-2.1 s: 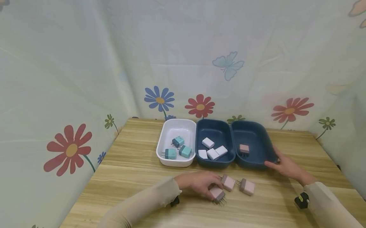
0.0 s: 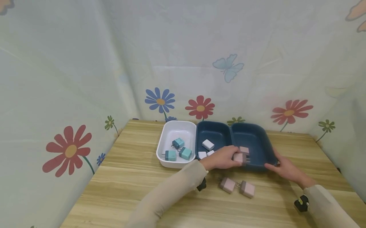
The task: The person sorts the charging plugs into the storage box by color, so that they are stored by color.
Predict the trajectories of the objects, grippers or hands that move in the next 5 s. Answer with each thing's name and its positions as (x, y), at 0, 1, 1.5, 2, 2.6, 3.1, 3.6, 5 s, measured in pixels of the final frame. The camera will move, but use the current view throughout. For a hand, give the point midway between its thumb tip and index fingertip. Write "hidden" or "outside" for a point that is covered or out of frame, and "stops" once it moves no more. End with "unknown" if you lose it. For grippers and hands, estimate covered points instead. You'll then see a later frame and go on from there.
pink charging plug: (240, 158) (245, 154) (246, 154) (246, 154) (246, 160) stops
left hand: (236, 158) (241, 153) (242, 153) (243, 153) (237, 153) (229, 162) (228, 172) (224, 183)

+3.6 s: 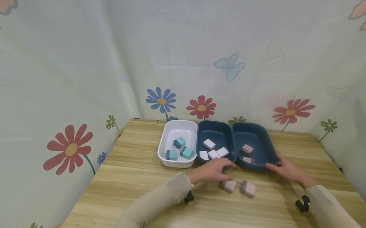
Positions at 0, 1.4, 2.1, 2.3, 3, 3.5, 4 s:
pink charging plug: (229, 186) (229, 184) (230, 184) (231, 183) (236, 173) (240, 155) (243, 146)
left hand: (229, 172) (226, 183) (227, 185) (228, 183) (232, 172) (236, 155) (239, 146)

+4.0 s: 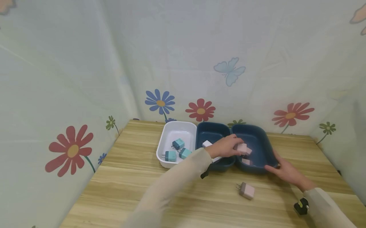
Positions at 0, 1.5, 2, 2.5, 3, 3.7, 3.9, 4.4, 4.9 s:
pink charging plug: (241, 148) (235, 143) (236, 140) (238, 141) (250, 141) stops
left hand: (237, 148) (231, 142) (231, 140) (233, 139) (231, 136) (228, 145) (230, 150) (239, 168) (241, 183)

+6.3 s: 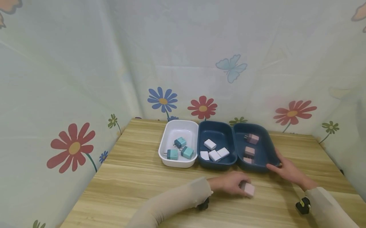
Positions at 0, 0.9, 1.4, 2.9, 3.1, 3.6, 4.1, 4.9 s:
pink charging plug: (248, 189) (246, 172) (244, 157) (240, 143) (240, 142) (241, 141) (242, 149) (242, 149)
left hand: (244, 188) (241, 171) (240, 157) (235, 141) (235, 140) (237, 139) (235, 137) (223, 146)

